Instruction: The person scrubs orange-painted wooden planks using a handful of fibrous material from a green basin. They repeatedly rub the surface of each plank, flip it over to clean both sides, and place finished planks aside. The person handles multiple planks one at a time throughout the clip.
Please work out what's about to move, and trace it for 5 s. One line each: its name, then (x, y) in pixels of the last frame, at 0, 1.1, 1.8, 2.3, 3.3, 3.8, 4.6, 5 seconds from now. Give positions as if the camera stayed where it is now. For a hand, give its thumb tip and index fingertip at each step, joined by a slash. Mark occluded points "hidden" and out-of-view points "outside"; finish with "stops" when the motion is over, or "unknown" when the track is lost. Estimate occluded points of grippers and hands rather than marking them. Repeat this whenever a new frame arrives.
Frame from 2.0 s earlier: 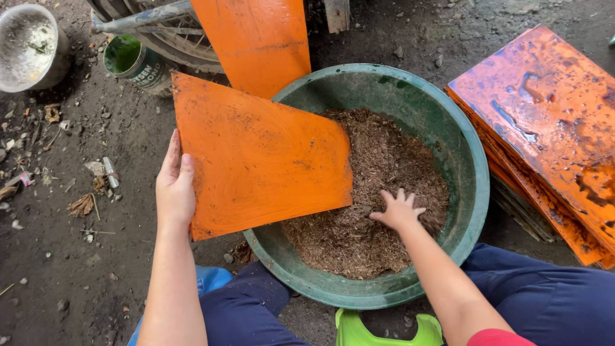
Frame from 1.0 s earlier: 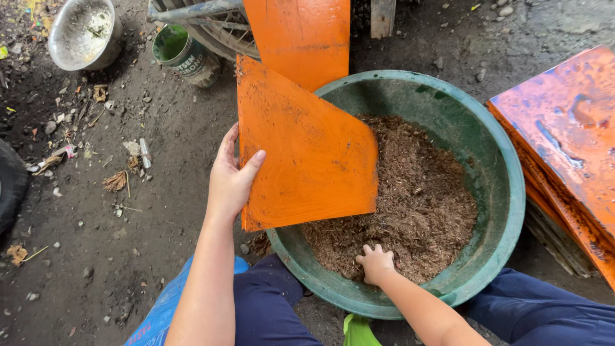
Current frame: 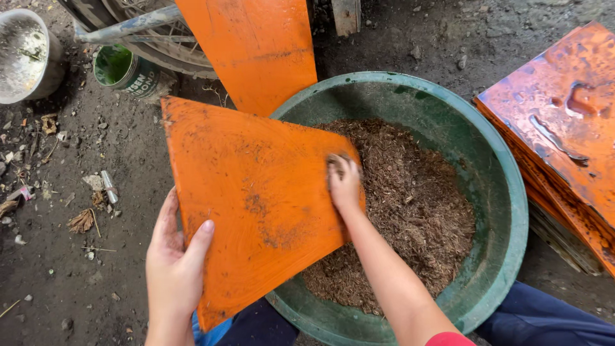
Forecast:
orange wooden plank: (258, 197) (258, 197) (263, 204) (252, 203) (270, 203) (383, 182) (479, 231) (431, 193)
handful of brown fibrous material: (337, 163) (365, 179) (349, 188) (337, 195) (374, 240) (393, 266) (555, 172) (546, 145)
left hand: (208, 226)/(181, 190) (210, 228)/(183, 193) (210, 220)/(184, 184) (188, 227)/(165, 195) (221, 217)/(186, 175) (319, 180)/(320, 110) (370, 178)/(408, 115) (353, 188)/(327, 146)
right hand: (330, 161)/(331, 154) (358, 185)/(363, 163) (371, 290)/(366, 261) (332, 202)/(344, 183) (368, 252)/(376, 237) (390, 280)/(395, 253) (539, 164)/(569, 141) (546, 129)/(533, 104)

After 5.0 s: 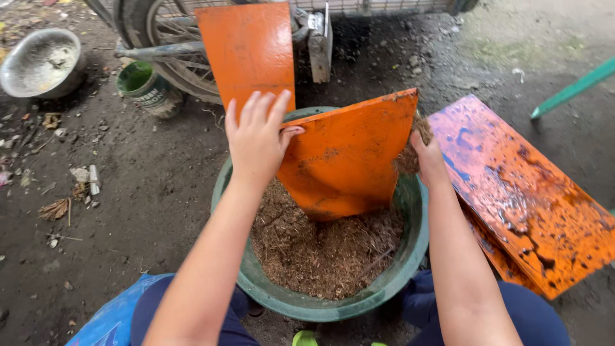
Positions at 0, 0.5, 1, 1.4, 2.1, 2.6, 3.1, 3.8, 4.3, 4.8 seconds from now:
orange wooden plank: (344, 156) (350, 150) (296, 136) (248, 197) (240, 196) (248, 188) (250, 187) (245, 186) (250, 181) (251, 182)
handful of brown fibrous material: (415, 142) (426, 155) (350, 182) (270, 232) (331, 193) (275, 198) (216, 177) (345, 209) (340, 210) (334, 211)
left hand: (295, 134)/(281, 101) (257, 115)/(261, 105) (230, 72)/(247, 81) (180, 175)/(186, 168) (176, 182)/(183, 177) (166, 170)/(182, 167) (163, 171)/(189, 160) (171, 165)/(192, 155) (178, 154)/(203, 144) (179, 156)/(202, 147)
right hand: (410, 129)/(410, 120) (400, 155)/(405, 130) (331, 186)/(340, 174) (263, 250)/(264, 227) (323, 189)/(334, 187) (270, 194)/(283, 183) (212, 194)/(209, 178) (339, 212)/(342, 209) (287, 264)/(294, 237) (311, 288)/(301, 267)

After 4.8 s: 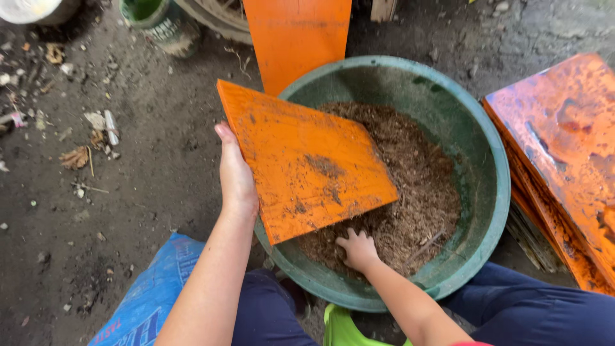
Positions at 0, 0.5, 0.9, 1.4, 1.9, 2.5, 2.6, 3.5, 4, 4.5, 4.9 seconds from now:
orange wooden plank: (303, 161) (301, 166) (303, 161) (296, 162) (291, 163) (294, 161) (291, 158) (305, 153) (307, 154) (306, 155) (318, 157)
handful of brown fibrous material: (388, 191) (384, 196) (279, 153) (239, 87) (339, 120) (323, 129) (327, 114) (365, 171) (332, 137) (331, 167) (279, 106)
left hand: (217, 129)/(240, 112) (202, 139)/(233, 118) (209, 135)/(235, 115) (202, 131)/(227, 116) (210, 134)/(222, 126) (211, 126)/(228, 118) (212, 127)/(228, 119) (224, 114)/(212, 102) (221, 113)/(213, 105) (226, 116)/(250, 98) (229, 116)/(259, 103)
right hand: (348, 263)/(337, 239) (370, 206)/(382, 182) (264, 172)/(266, 143) (228, 105)/(232, 83) (334, 123)/(340, 112) (315, 139)/(321, 123) (321, 121)/(327, 112) (351, 172)/(365, 165) (320, 137)/(325, 127) (322, 172)/(328, 160) (271, 112)/(275, 99)

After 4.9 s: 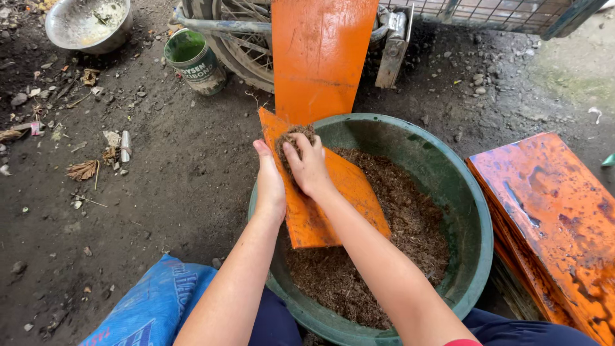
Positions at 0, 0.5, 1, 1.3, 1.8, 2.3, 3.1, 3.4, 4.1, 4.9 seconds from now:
orange wooden plank: (325, 190) (323, 189) (317, 190) (303, 199) (301, 198) (302, 193) (317, 189) (320, 184) (307, 188) (342, 193)
handful of brown fibrous material: (295, 144) (317, 217) (308, 207) (364, 220) (313, 206) (384, 229) (369, 257) (333, 241) (377, 243) (415, 213)
left hand: (256, 145)/(278, 140) (249, 150)/(274, 133) (239, 151)/(268, 135) (228, 160)/(248, 150) (223, 152)/(243, 147) (246, 153)/(251, 144) (264, 141)/(253, 134) (274, 136)/(251, 126) (266, 153)/(255, 136) (291, 187)/(288, 155)
right hand: (288, 148)/(292, 138) (309, 236)/(307, 220) (299, 224)/(301, 209) (355, 223)/(357, 220) (306, 213)/(309, 204) (380, 223)/(385, 221) (357, 265)/(370, 246) (312, 265)/(326, 240) (373, 252)/(380, 230) (405, 217)/(422, 201)

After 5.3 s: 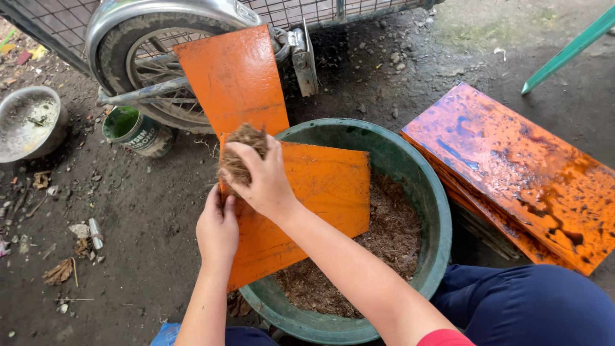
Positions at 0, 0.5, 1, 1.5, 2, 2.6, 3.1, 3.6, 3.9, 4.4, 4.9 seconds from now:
orange wooden plank: (298, 207) (291, 210) (295, 230) (290, 238) (286, 222) (298, 194) (289, 206) (190, 206) (87, 222) (179, 259) (199, 256)
handful of brown fibrous material: (242, 156) (331, 148) (396, 157) (388, 193) hidden hidden hidden hidden hidden hidden hidden
left hand: (231, 198)/(222, 184) (223, 212)/(214, 198) (218, 247)/(210, 231) (218, 263)/(205, 252) (245, 236)/(221, 213) (276, 202)/(273, 199) (269, 224)/(270, 211) (102, 250)/(114, 230) outside/(5, 251) (164, 301)/(149, 296) (191, 301)/(203, 291)
right hand: (227, 171)/(230, 144) (321, 156)/(323, 149) (390, 161)/(390, 155) (379, 191)/(386, 182) (334, 225)/(333, 206) (368, 251)/(346, 206) (334, 256)/(325, 218) (274, 216)/(241, 192) (185, 197)/(150, 181) (313, 182)/(311, 176) (332, 219)/(332, 213)

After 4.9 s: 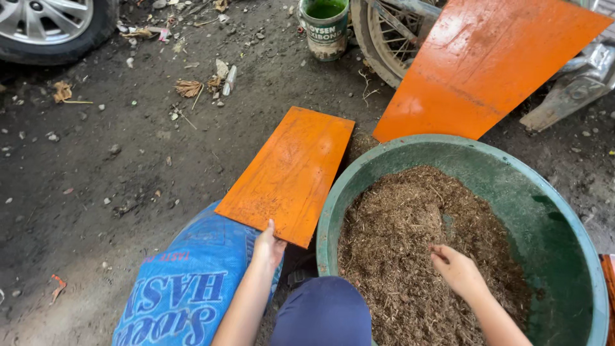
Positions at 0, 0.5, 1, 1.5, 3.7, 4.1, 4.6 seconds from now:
blue printed sack: (187, 284) (201, 307) (201, 305) outside hidden hidden hidden
wet stained orange plank: (611, 274) (611, 274) (611, 274) (611, 274) (611, 274) outside outside
left hand: (272, 211)/(281, 209) (212, 290)/(135, 280) (174, 266)/(158, 264) outside (382, 168)/(377, 141) (442, 207)/(442, 181) (426, 216)/(426, 191)
right hand: (434, 257)/(435, 250) (447, 278)/(451, 269) (452, 297)/(456, 289) (465, 315)/(468, 304) outside outside outside

